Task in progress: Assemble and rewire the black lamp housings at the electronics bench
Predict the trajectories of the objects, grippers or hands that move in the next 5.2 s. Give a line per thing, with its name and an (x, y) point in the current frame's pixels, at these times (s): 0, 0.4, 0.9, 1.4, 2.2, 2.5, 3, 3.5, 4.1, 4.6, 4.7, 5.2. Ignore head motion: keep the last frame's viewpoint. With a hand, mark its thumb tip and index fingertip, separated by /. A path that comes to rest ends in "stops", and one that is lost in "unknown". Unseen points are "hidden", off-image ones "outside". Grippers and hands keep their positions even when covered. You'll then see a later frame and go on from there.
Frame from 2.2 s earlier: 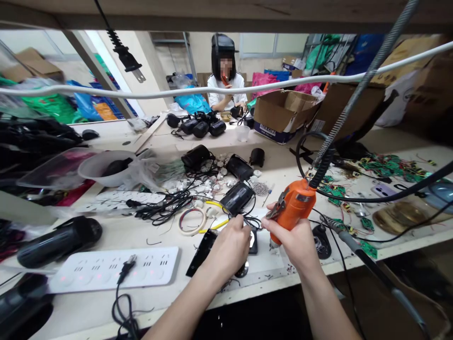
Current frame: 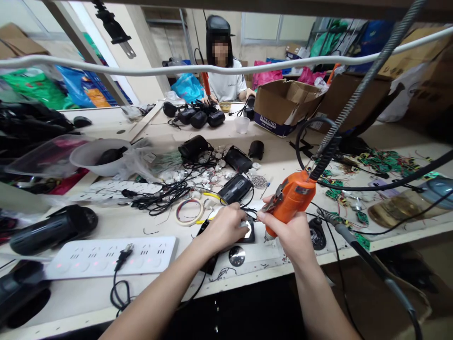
orange electric screwdriver: (290, 201) (288, 199) (277, 189) (269, 196) (247, 199) (245, 199) (234, 198) (232, 198) (265, 196) (264, 199) (264, 199) (256, 198)
left hand: (244, 226)/(245, 229) (246, 233)/(246, 216) (245, 237)/(245, 219) (236, 242)/(239, 240) (243, 238)/(239, 225) (243, 238)/(238, 225) (238, 233)/(238, 223) (235, 231)/(233, 230) (237, 232)/(240, 223) (245, 234)/(243, 225) (245, 234)/(243, 227) (247, 231)/(245, 226)
right hand: (259, 212)/(263, 207) (260, 211)/(264, 201) (303, 186)/(263, 174) (296, 190)/(244, 186) (274, 197)/(226, 195) (263, 191)/(230, 191) (251, 194)/(218, 203) (247, 193)/(219, 208) (288, 187)/(247, 187) (289, 194)/(246, 192) (288, 194)/(247, 194) (278, 194)/(242, 200)

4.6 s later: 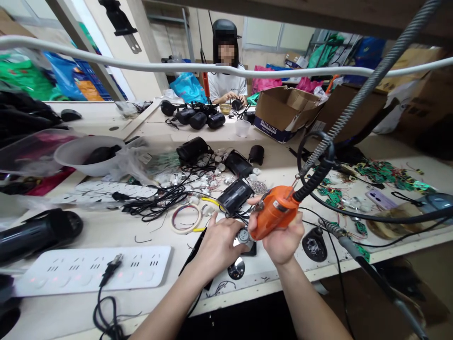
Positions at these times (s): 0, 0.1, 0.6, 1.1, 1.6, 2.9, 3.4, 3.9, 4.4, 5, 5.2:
orange electric screwdriver: (273, 212) (273, 212) (265, 211) (273, 212) (290, 212) (277, 212) (264, 205) (252, 206) (238, 203) (237, 197) (237, 199)
right hand: (303, 209)/(253, 204) (301, 209)/(253, 205) (291, 209)/(248, 212) (303, 208)/(255, 201) (322, 211)/(269, 202) (310, 207)/(256, 213) (303, 201)/(239, 204) (283, 204)/(230, 207) (265, 197)/(220, 211) (263, 188)/(221, 210) (261, 189)/(217, 211)

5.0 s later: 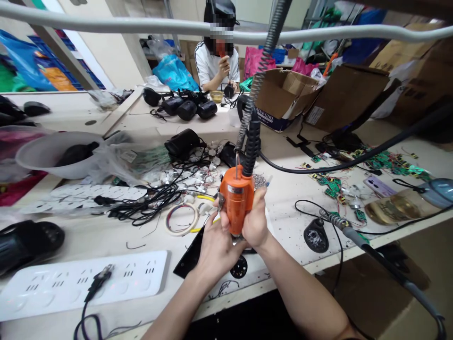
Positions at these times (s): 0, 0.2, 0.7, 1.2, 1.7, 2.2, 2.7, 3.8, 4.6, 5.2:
orange electric screwdriver: (237, 197) (237, 200) (287, 210) (285, 212) (267, 203) (280, 209) (307, 234) (306, 201) (302, 187) (319, 169)
round white LED module: hidden hidden (242, 235) (242, 235) (242, 236) (242, 235) (247, 235) (199, 230) (202, 230) (207, 238)
black lamp housing half shell: (189, 255) (189, 255) (189, 255) (189, 255) (189, 255) (189, 255) (189, 255) (202, 269) (203, 271) (205, 278)
left hand: (240, 238)/(241, 229) (240, 237)/(240, 229) (247, 240)/(242, 224) (247, 239)/(242, 224) (247, 238)/(241, 227) (247, 239)/(241, 230) (241, 239)/(244, 246) (194, 233)/(199, 215) (199, 235)/(202, 214) (203, 245)/(206, 222)
right hand: (267, 187)/(219, 212) (265, 188)/(215, 214) (332, 203)/(258, 211) (329, 207)/(255, 213) (301, 193)/(238, 213) (319, 200)/(249, 211) (350, 230)/(276, 237) (346, 205)/(291, 189) (324, 199)/(315, 181) (212, 246)/(208, 225)

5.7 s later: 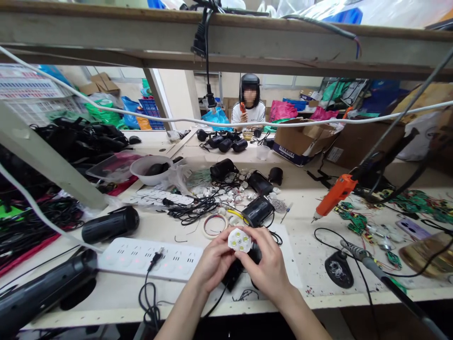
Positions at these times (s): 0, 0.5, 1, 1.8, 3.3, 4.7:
round white LED module: (240, 241) (254, 241) (268, 248) stops
black perforated round disc: (259, 278) (259, 278) (259, 278) (259, 278) (272, 280) (254, 283)
black lamp housing half shell: (236, 270) (234, 268) (241, 263) (234, 255) stops
left hand: (238, 244)/(240, 229) (243, 244)/(243, 230) (244, 248)/(248, 247) (257, 287)/(261, 287) (260, 279)/(254, 274) (250, 277)/(264, 274)
right hand: (243, 248)/(241, 228) (259, 245)/(260, 230) (271, 254)/(270, 239) (273, 277)/(271, 278) (285, 283)/(288, 279) unknown

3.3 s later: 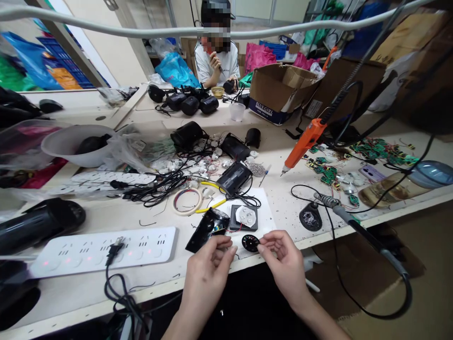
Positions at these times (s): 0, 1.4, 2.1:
orange electric screwdriver: (304, 144) hidden (315, 188)
black perforated round disc: (251, 243) (231, 252) (224, 236)
left hand: (237, 247)/(232, 242) (223, 251)/(241, 242) (217, 234)/(230, 224)

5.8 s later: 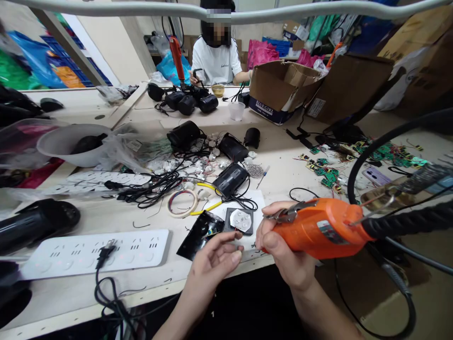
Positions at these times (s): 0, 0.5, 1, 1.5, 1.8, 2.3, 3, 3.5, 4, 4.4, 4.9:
orange electric screwdriver: (319, 230) (319, 228) (319, 228) (306, 191) (317, 188) (317, 194) (293, 189) (275, 187) (261, 187) (260, 189) (245, 181)
black perforated round disc: (239, 247) (245, 243) (245, 245) (243, 221) stops
left hand: (242, 251)/(239, 236) (250, 252)/(249, 240) (249, 253)/(247, 240) (247, 229)/(246, 213) (244, 228)/(246, 213) (243, 227)/(247, 215) (244, 230)/(247, 214) (243, 231)/(246, 218) (239, 231)/(243, 208) (239, 230)/(244, 207) (240, 231)/(243, 216)

